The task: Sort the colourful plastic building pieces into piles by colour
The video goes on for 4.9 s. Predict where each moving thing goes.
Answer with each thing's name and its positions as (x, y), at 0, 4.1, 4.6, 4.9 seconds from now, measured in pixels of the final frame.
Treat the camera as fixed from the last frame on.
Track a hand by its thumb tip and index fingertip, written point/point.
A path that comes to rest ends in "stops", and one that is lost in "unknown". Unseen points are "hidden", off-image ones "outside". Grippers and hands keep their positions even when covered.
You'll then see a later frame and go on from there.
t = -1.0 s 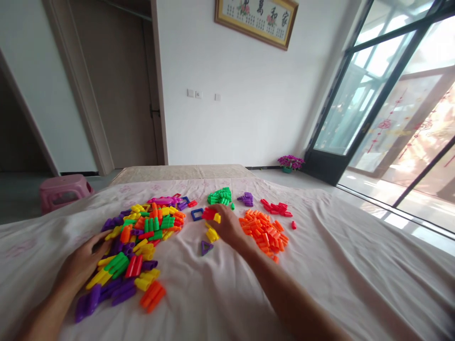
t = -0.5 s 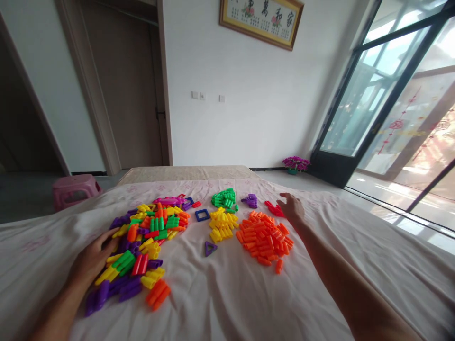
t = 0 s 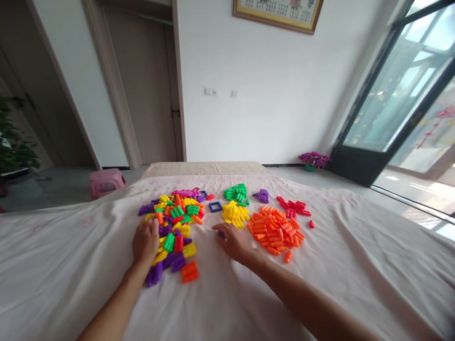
purple ribbed building piece: hidden (231, 210) (256, 193) (256, 193)
left hand: (156, 221)/(158, 217) (144, 229)/(147, 226) (145, 230)/(147, 227) unknown
right hand: (219, 239)/(212, 231) (231, 215)/(226, 208) (265, 191)/(265, 184) (241, 203)/(234, 201)

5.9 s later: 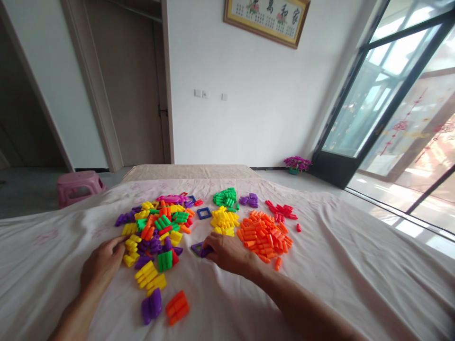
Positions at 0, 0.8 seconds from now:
small purple building piece: (205, 251) (263, 202)
right hand: (208, 255)/(204, 251) (237, 205)/(232, 199)

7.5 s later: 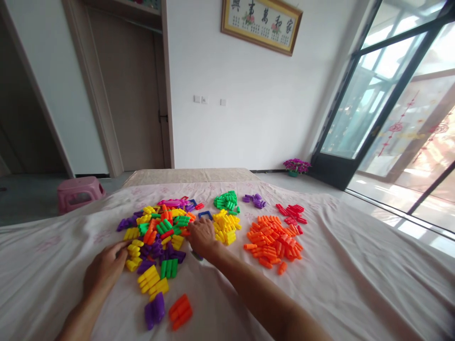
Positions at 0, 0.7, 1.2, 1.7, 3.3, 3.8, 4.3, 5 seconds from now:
green three-tube building piece: (169, 268) (169, 268) (169, 268) (169, 268) (230, 200) hidden hidden hidden
yellow ribbed building piece: hidden (202, 234) (202, 233) (210, 227) (209, 229) (209, 229) (209, 229) hidden
small green building piece: hidden hidden hidden hidden hidden hidden (217, 203) (201, 208)
right hand: (186, 237)/(189, 233) (266, 219)/(265, 219) (202, 237)/(201, 230) (208, 239)/(204, 234) (235, 202)/(233, 194) unknown

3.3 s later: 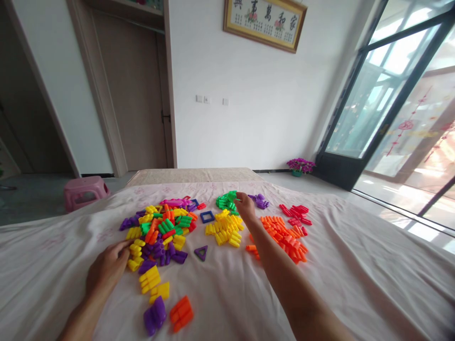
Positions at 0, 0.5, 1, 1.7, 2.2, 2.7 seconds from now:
small green building piece: hidden hidden (219, 203) (203, 209) hidden hidden

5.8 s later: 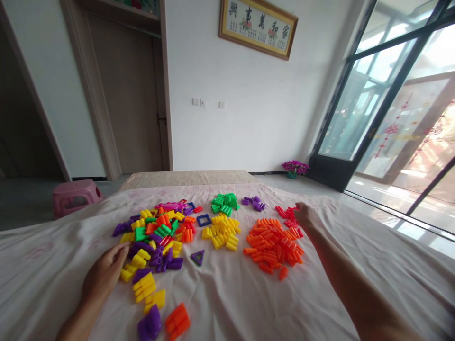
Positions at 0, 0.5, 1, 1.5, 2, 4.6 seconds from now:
orange ribbed building piece: (187, 235) (187, 235) (211, 229) (267, 224) hidden hidden

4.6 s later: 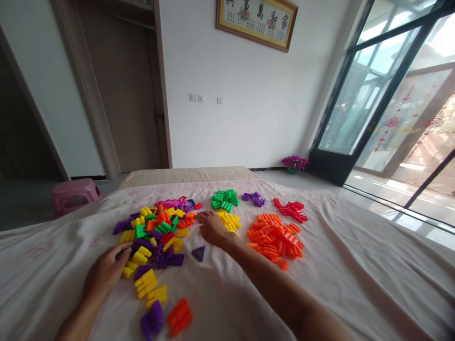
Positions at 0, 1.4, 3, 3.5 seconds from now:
orange ribbed building piece: hidden (186, 227) (263, 211) hidden
right hand: (203, 227)/(192, 219) (267, 214)/(262, 207) (264, 215)/(263, 210) (253, 219)/(250, 215)

